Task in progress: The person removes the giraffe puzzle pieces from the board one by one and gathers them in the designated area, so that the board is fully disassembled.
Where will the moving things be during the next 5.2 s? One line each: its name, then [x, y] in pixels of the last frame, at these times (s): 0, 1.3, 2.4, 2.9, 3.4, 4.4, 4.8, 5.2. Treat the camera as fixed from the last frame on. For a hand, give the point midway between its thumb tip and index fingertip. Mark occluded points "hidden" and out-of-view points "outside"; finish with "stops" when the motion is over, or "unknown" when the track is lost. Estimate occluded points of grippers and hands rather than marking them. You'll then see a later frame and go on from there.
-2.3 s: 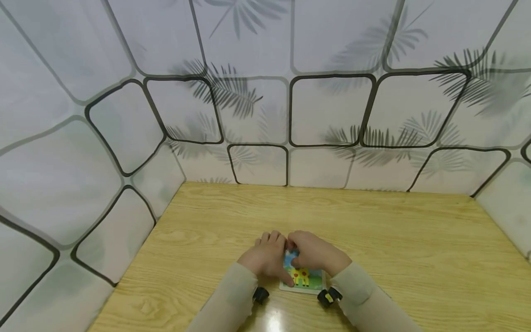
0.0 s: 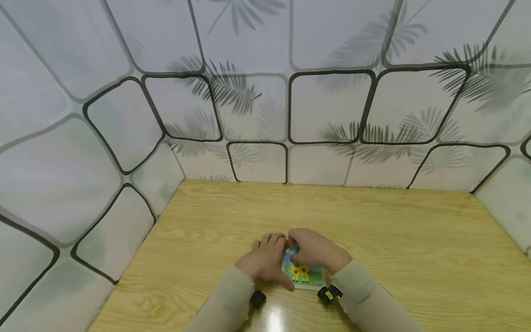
blue puzzle piece with white cloud: [292, 252] [291, 251] [290, 255] [291, 254] [325, 244] hidden hidden hidden
right hand: [290, 253] [289, 253] [289, 250] [289, 249] [325, 239] [297, 247] [295, 255] [295, 254]

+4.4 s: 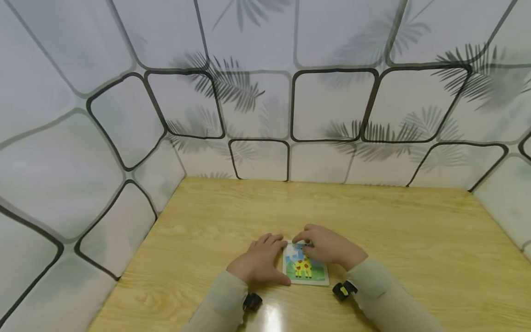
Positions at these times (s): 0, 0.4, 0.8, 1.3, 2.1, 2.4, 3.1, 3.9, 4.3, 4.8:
puzzle piece with giraffe head: [300, 250] [300, 249] [300, 248] [303, 248] [327, 237] [354, 242] [362, 247] hidden hidden hidden
right hand: [299, 244] [297, 252] [297, 251] [298, 248] [328, 235] [356, 238] [362, 244] [313, 250] stops

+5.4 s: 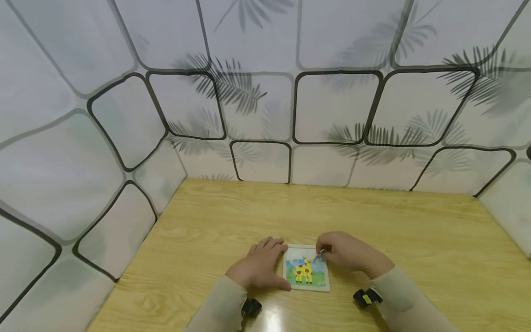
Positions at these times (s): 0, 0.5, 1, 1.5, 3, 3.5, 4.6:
blue puzzle piece with red sun: [319, 255] [367, 245] [392, 255] stops
blue and green puzzle piece with giraffe tail: [291, 266] [291, 266] [291, 266] [291, 266] [294, 262] [315, 256] [342, 279]
right hand: [318, 254] [363, 241] [387, 249] unknown

